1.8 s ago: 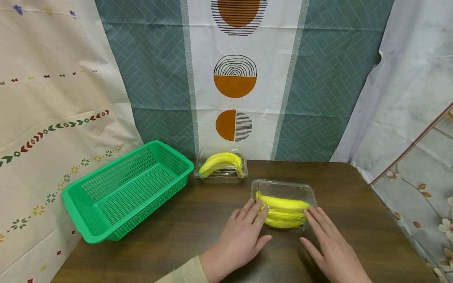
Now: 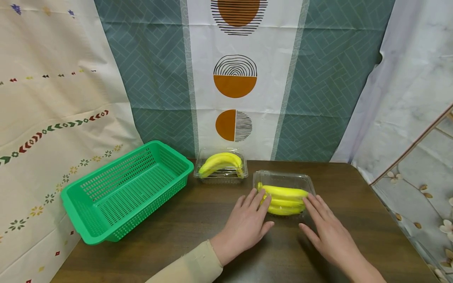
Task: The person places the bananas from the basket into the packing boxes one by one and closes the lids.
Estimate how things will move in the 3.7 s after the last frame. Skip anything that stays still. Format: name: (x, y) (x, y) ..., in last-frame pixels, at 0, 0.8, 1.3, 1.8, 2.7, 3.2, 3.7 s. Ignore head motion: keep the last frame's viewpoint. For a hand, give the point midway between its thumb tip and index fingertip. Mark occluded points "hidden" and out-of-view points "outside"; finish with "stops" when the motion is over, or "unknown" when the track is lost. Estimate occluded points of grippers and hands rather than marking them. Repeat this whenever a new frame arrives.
clear plastic box of bananas: (282, 194) (281, 186) (280, 182) (279, 179) (276, 172) (275, 169) (274, 168)
left hand: (270, 210) (269, 200) (268, 195) (268, 189) (266, 182) (265, 179) (264, 177)
right hand: (300, 212) (297, 203) (295, 196) (295, 191) (291, 184) (290, 180) (290, 179)

